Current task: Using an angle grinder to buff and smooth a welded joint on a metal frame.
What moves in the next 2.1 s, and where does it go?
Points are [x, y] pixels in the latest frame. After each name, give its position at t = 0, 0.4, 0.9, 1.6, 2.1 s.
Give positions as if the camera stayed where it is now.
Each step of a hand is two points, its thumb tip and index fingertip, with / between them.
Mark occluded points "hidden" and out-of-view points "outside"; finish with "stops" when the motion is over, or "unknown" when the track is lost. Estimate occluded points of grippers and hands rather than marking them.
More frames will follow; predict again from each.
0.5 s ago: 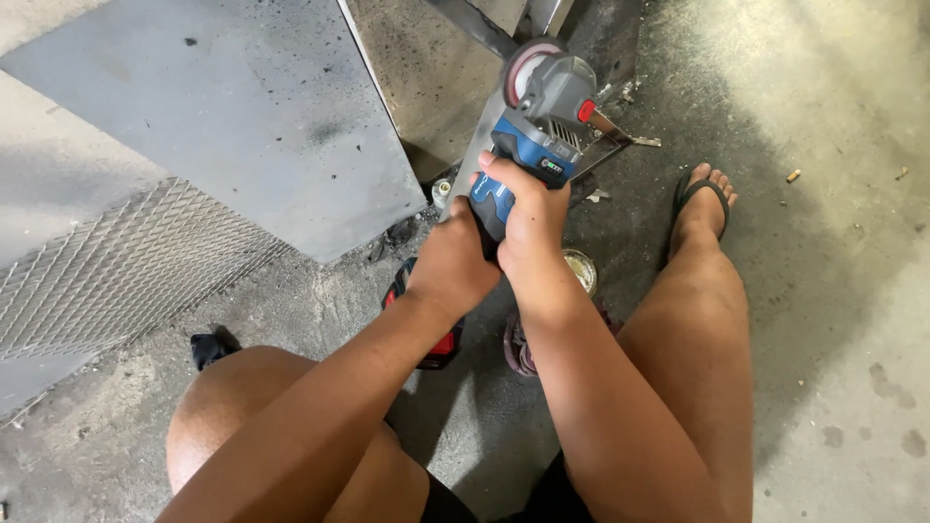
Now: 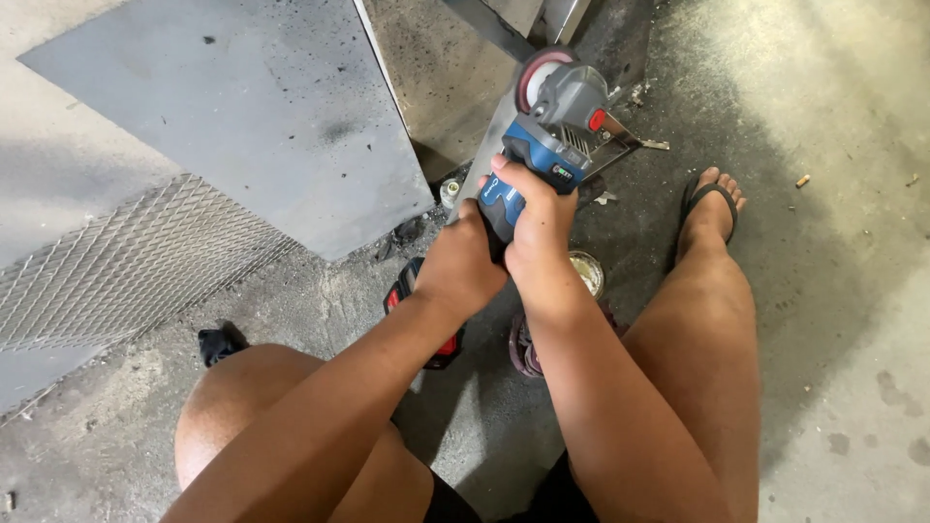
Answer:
blue and gray cordless angle grinder: [538, 155] [536, 153] [535, 140] [530, 135] [540, 138]
left hand: [496, 256]/[468, 215] [499, 254]/[471, 215] [499, 249]/[470, 206] [505, 253]/[468, 206] [512, 263]/[481, 200]
right hand: [491, 161]/[520, 152] [485, 162]/[518, 148] [479, 150]/[513, 135] [473, 151]/[504, 135] [489, 146]/[518, 135]

